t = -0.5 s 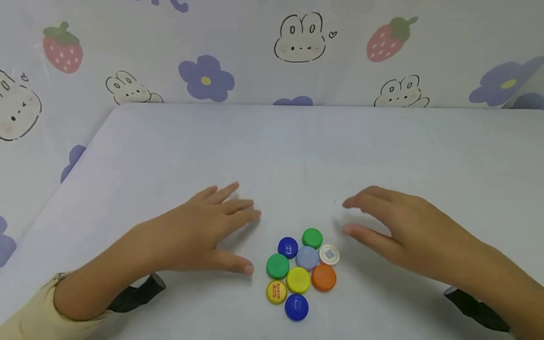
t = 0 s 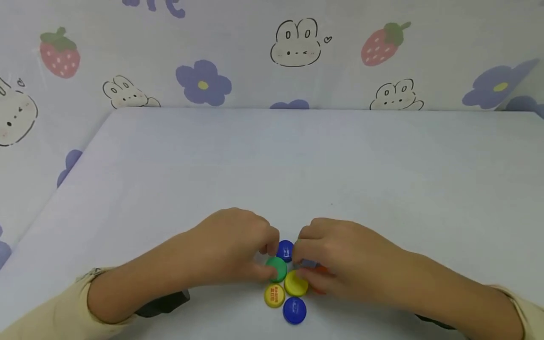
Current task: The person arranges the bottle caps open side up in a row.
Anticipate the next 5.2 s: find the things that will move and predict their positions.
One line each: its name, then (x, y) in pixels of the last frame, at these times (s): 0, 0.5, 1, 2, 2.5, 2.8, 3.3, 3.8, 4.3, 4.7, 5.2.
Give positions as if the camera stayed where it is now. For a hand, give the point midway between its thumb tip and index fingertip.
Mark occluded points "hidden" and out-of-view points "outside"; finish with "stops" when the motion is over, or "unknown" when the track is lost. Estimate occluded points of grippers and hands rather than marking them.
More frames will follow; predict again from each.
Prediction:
dark green bottle cap: (276, 269) (274, 271) (274, 273) (279, 217) (262, 224) (264, 223) (262, 204) stops
left hand: (275, 258) (267, 262) (268, 265) (275, 220) (273, 220) (270, 222) (268, 204) (268, 203) (278, 239) (288, 271) (285, 274)
right hand: (302, 265) (285, 270) (287, 269) (280, 220) (288, 217) (290, 219) (278, 203) (279, 202) (302, 241) (301, 278) (297, 277)

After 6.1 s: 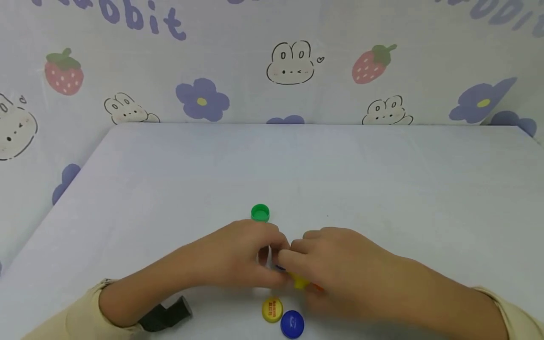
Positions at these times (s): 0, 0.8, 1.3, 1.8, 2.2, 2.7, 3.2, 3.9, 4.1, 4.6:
plain yellow bottle cap: (299, 280) (289, 233) (289, 221) (287, 225) (285, 219) (281, 214) stops
left hand: (289, 265) (290, 234) (286, 222) (283, 223) (282, 217) (279, 212) (279, 212) (276, 221) (285, 241) (312, 277)
right hand: (303, 268) (286, 233) (291, 220) (291, 225) (290, 219) (287, 214) (285, 214) (300, 218) (311, 239) (331, 282)

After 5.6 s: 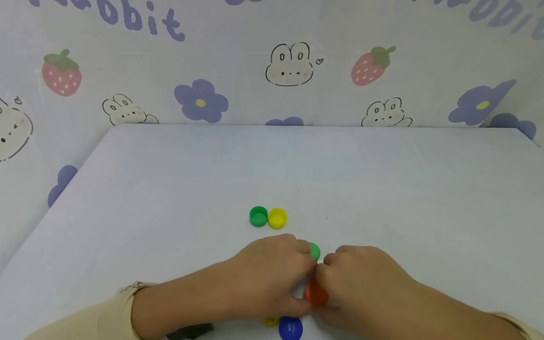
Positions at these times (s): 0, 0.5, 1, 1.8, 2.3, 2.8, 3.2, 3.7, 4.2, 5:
orange bottle cap: (317, 294) (311, 231) (311, 223) (311, 212) (303, 216) (301, 218) (298, 218) stops
left hand: (310, 282) (305, 230) (309, 222) (306, 212) (300, 216) (299, 216) (297, 216) (296, 216) (284, 245) (291, 314)
right hand: (324, 286) (311, 235) (309, 219) (314, 204) (307, 214) (305, 217) (303, 217) (302, 217) (308, 235) (302, 319)

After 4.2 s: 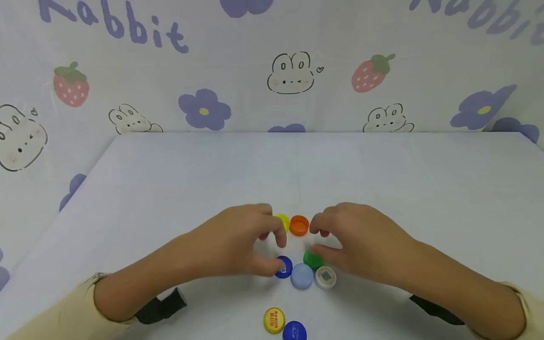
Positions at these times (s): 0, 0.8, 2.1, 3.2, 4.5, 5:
dark blue bottle cap: (294, 333) (294, 333) (296, 325) (310, 252) (319, 227) (317, 227)
left hand: (287, 251) (295, 321) (292, 312) (308, 246) (316, 224) (317, 222)
right hand: (311, 241) (306, 326) (292, 315) (310, 248) (322, 224) (321, 224)

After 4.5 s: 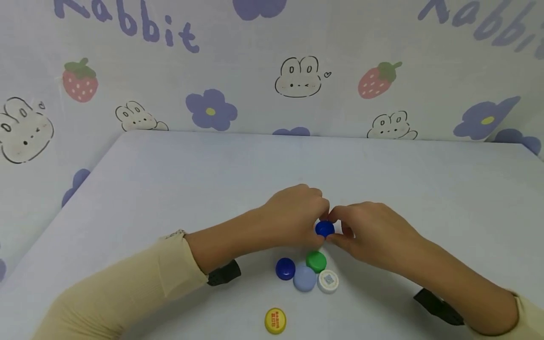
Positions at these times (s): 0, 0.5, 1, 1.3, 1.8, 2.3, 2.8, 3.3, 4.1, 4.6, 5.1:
pale blue bottle cap: (305, 279) (305, 279) (305, 279) (305, 279) (306, 278) (307, 277) (314, 255) (317, 226) (322, 218) (340, 226) (343, 228)
left hand: (321, 226) (321, 225) (321, 224) (313, 248) (302, 273) (302, 270) (308, 251) (313, 230) (317, 218) (333, 224) (337, 225)
right hand: (326, 227) (325, 226) (328, 229) (326, 248) (309, 271) (310, 271) (311, 251) (315, 224) (325, 218) (338, 226) (342, 227)

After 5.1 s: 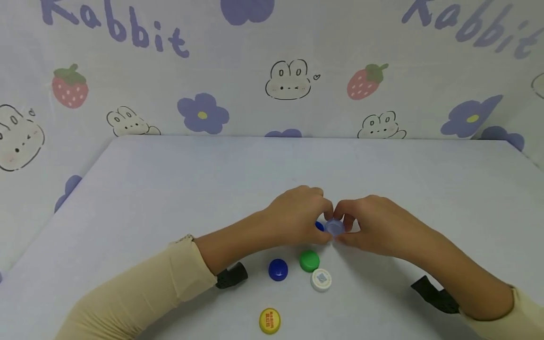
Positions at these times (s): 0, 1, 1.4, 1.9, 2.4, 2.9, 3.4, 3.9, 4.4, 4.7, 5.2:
dark blue bottle cap with white logo: (278, 269) (278, 269) (278, 269) (278, 269) (278, 269) (276, 270) (276, 272) (282, 259) (281, 239) (277, 233) (266, 233)
left hand: (329, 224) (327, 226) (324, 220) (285, 238) (275, 262) (275, 265) (277, 266) (280, 254) (286, 239) (282, 232) (272, 234)
right hand: (333, 227) (332, 227) (331, 227) (315, 244) (292, 266) (290, 269) (290, 268) (291, 257) (282, 237) (278, 230) (270, 232)

